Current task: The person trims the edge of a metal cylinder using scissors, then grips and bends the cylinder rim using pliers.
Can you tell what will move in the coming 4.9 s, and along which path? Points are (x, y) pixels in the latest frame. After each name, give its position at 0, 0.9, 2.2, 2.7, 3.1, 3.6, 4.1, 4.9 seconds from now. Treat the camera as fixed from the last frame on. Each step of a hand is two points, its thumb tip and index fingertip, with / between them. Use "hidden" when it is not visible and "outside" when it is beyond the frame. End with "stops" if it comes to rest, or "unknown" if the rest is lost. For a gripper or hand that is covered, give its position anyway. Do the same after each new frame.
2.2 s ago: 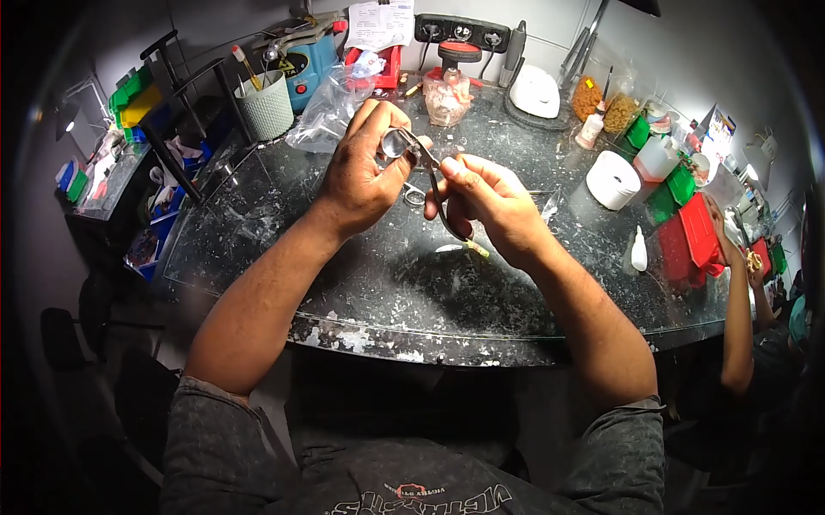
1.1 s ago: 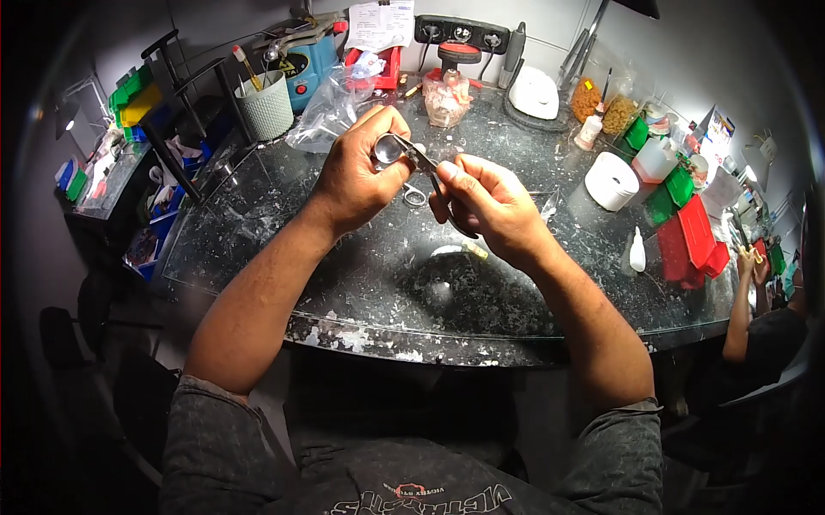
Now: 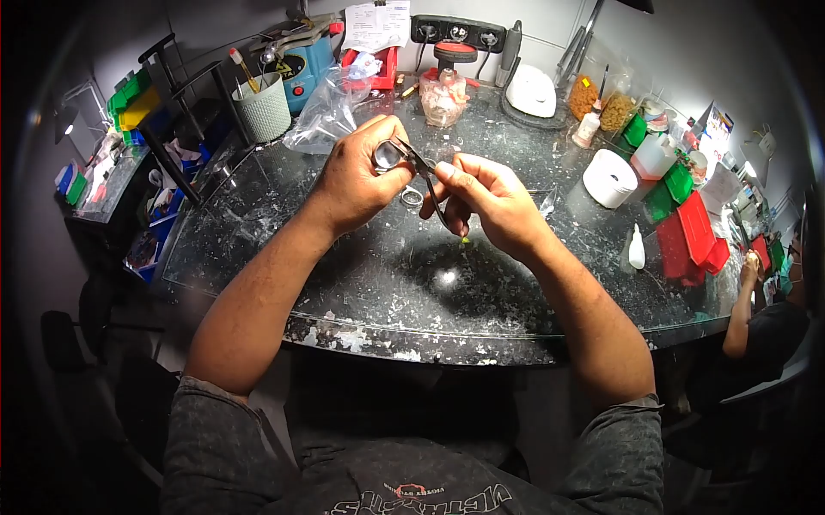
left hand: (401, 165)/(394, 156) (389, 138)/(390, 153) (370, 136)/(404, 129) (385, 142)/(395, 132) (373, 132)/(387, 153) (370, 125)/(379, 162) (371, 127)/(377, 155) (388, 148)/(407, 117)
right hand: (443, 164)/(444, 193) (460, 148)/(419, 170) (441, 171)/(433, 199) (436, 168)/(435, 200) (435, 174)/(435, 204) (433, 173)/(429, 202) (431, 175)/(437, 207) (444, 158)/(445, 191)

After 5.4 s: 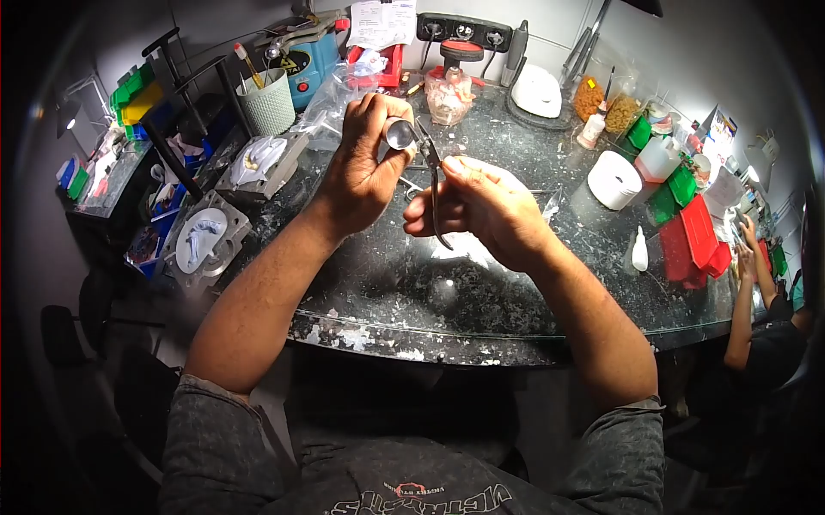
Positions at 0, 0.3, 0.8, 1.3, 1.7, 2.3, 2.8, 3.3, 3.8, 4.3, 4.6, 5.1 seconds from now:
left hand: (398, 143)/(404, 122) (398, 145)/(405, 122) (400, 144)/(403, 120) (404, 137)/(403, 118) (416, 140)/(417, 118) (420, 140)/(423, 119) (415, 143)/(422, 121) (404, 147)/(410, 128) (406, 150)/(409, 133) (412, 151)/(410, 135) (415, 150)/(408, 138) (416, 154)/(407, 145)
right hand: (454, 156)/(433, 180) (456, 156)/(434, 183) (455, 156)/(434, 183) (457, 153)/(434, 182) (458, 154)/(433, 180) (461, 152)/(452, 185) (458, 153)/(444, 181) (454, 156)/(442, 184) (458, 154)/(454, 188) stops

